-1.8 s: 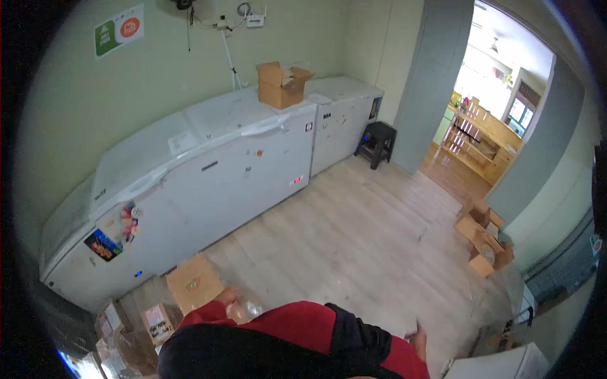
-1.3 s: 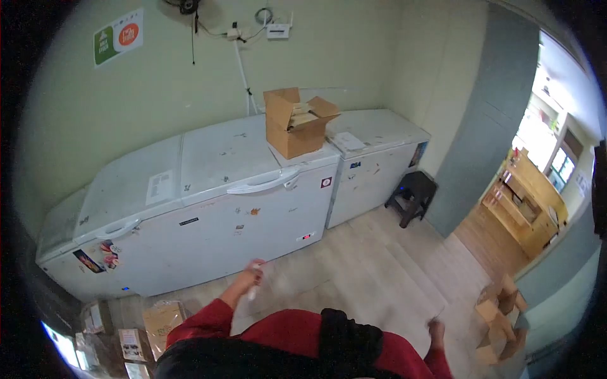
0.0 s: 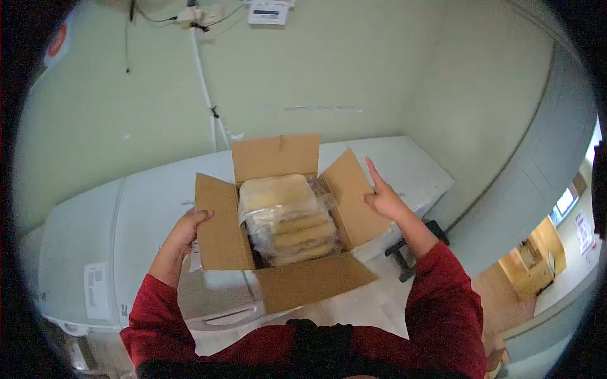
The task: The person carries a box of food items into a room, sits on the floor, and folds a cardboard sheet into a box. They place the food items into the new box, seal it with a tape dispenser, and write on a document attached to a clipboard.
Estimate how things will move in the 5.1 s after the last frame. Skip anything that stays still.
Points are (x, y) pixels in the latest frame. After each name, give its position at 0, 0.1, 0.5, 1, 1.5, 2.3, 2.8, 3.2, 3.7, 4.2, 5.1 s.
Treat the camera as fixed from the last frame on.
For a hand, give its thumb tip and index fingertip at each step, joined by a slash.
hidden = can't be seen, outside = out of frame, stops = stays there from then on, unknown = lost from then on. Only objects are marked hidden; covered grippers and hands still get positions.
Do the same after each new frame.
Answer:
open cardboard box of wrapped food: (289, 223) (302, 233) (413, 312) (462, 359) outside (518, 357) (518, 350) (520, 350) (517, 350) (516, 350) hidden
white strip of label stickers: (195, 256) (213, 242) (365, 296) (464, 309) hidden hidden hidden hidden hidden hidden hidden
left hand: (213, 212)/(220, 210) (236, 209)/(241, 207) (398, 286)/(400, 279) (473, 323)/(470, 325) (509, 354)/(506, 357) (529, 330)/(527, 332) (528, 323)/(527, 326) stops
right hand: (364, 201)/(369, 162) (384, 226)/(396, 186) (463, 345)/(489, 322) outside unknown

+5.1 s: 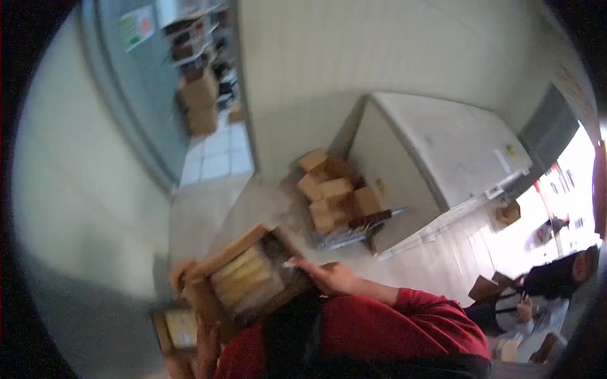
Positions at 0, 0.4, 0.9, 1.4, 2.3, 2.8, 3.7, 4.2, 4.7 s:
open cardboard box of wrapped food: (249, 281) (209, 189) (156, 143) (169, 98) (223, 60) (265, 57) (358, 64) (387, 63) (405, 61)
left hand: (216, 319)/(217, 315) (177, 224)/(178, 225) (142, 173)/(143, 174) (148, 112)/(149, 115) (208, 62)/(209, 65) (249, 58)/(250, 61) (345, 60)/(346, 63) (372, 62)/(372, 64) (392, 60)/(392, 62)
right hand: (319, 280)/(300, 260) (266, 198)/(255, 172) (191, 127)/(182, 120) (193, 98)/(190, 88) (227, 67)/(232, 58) (269, 62)/(275, 56) (359, 69)/(367, 67) (398, 68)/(400, 64) (417, 66)/(419, 64)

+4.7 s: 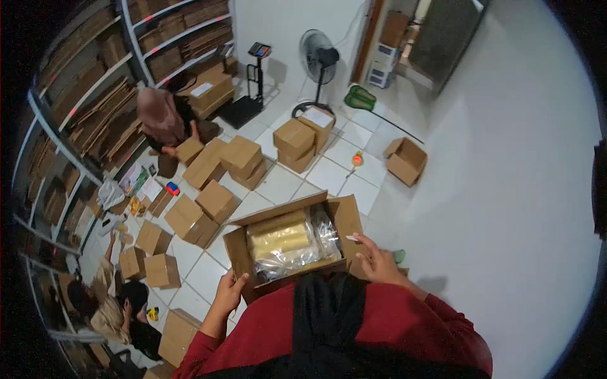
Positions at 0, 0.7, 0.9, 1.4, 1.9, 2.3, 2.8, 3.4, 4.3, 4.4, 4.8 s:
open cardboard box of wrapped food: (292, 244) (348, 173) (350, 168) (306, 174) (277, 186) (276, 187) (276, 186) (331, 173) (336, 150) stops
left hand: (247, 274)/(249, 268) (343, 179)/(339, 185) (343, 176)/(339, 180) (298, 180)/(295, 184) (272, 192)/(269, 195) (271, 197)/(269, 199) (274, 195)/(270, 197) (328, 176)/(325, 178) (327, 145)/(325, 145) (329, 143)/(327, 143) (328, 154)/(325, 157)
right hand: (360, 255)/(358, 232) (380, 141)/(367, 132) (375, 134)/(363, 126) (324, 148)/(313, 141) (291, 169)/(282, 162) (289, 170)/(281, 163) (290, 169)/(282, 162) (338, 141)/(331, 130) (351, 131)/(348, 121) stops

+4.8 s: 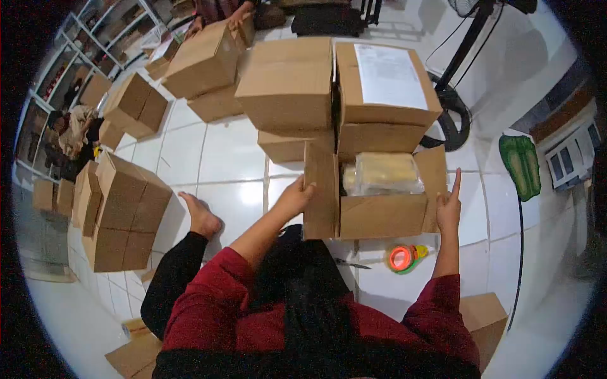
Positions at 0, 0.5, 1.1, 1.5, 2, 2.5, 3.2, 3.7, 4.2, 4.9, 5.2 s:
open cardboard box of wrapped food: (379, 192) (392, 191) stops
foldable cardboard box sheet: (135, 358) (135, 358) (135, 358) (135, 358) (135, 358) (135, 358) (155, 370) (152, 360) (77, 344) (147, 249) (189, 227)
white strip of label stickers: hidden (249, 280) (356, 297) hidden hidden hidden hidden hidden hidden hidden hidden
left hand: (314, 185)/(311, 183) (231, 252)/(252, 234) (226, 348)/(219, 332) (229, 360)/(224, 352) (242, 369)/(244, 362) (184, 362)/(178, 351) outside outside unknown
right hand: (441, 196)/(462, 171) (311, 265)/(321, 226) (355, 294)/(376, 267) (341, 296)/(339, 281) (183, 253)/(175, 232) (223, 265)/(216, 243) (217, 314)/(204, 272) (253, 221)/(264, 194) (170, 216)/(159, 173) (213, 269)/(163, 260) (241, 247)/(199, 224)

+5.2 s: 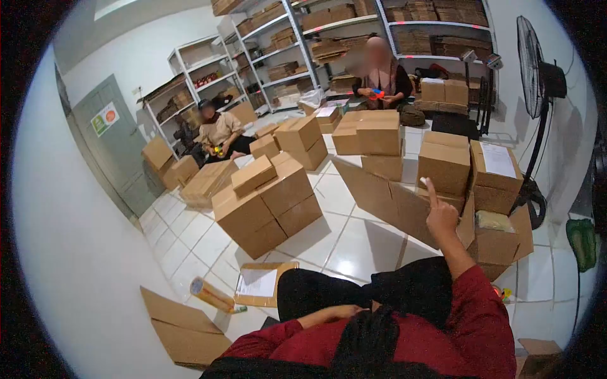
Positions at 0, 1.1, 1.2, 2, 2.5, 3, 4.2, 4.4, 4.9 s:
foldable cardboard box sheet: (394, 201) (373, 196) (370, 201) (358, 196) (365, 200) (369, 215) (370, 216) (368, 216) (376, 218)
left hand: (358, 320)/(364, 318) (367, 297)/(367, 291) (361, 271)/(359, 265) (359, 205)/(350, 198) (333, 206)/(315, 182) (376, 230)/(377, 216) (376, 198)/(377, 178) (377, 199)/(381, 183) (395, 218)/(399, 198)
right hand: (434, 210)/(429, 180) (425, 207)/(433, 176) (415, 212)/(422, 181) (363, 208)/(357, 185) (385, 217)/(370, 200) (391, 206)/(393, 177) (401, 217)/(401, 179) (399, 217)/(395, 180) (408, 214)/(410, 176)

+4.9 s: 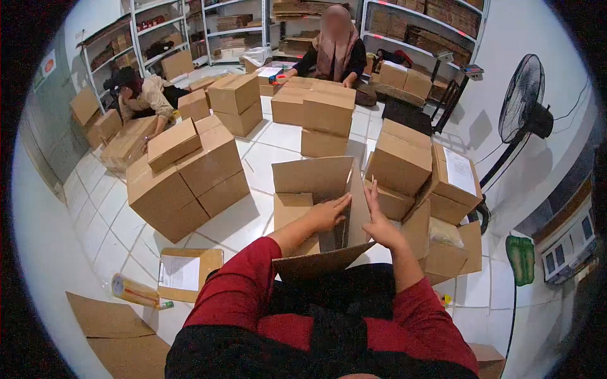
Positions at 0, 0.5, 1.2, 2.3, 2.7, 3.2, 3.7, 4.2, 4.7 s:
foldable cardboard box sheet: (320, 216) (319, 216) (310, 218) (308, 230) (312, 230) (315, 226) (318, 227) stops
left hand: (342, 219)/(350, 197) (333, 221)/(341, 208) (314, 226)/(315, 212) (297, 234)/(296, 220) (304, 229)/(299, 212) (313, 226)/(303, 205) unknown
right hand: (365, 226)/(376, 182) (339, 230)/(345, 191) (366, 248)/(360, 208) (347, 226)/(365, 207) (409, 272)/(408, 273) (420, 287)/(426, 273) (400, 294)/(411, 282) (428, 293)/(433, 285) (406, 299)/(418, 292)

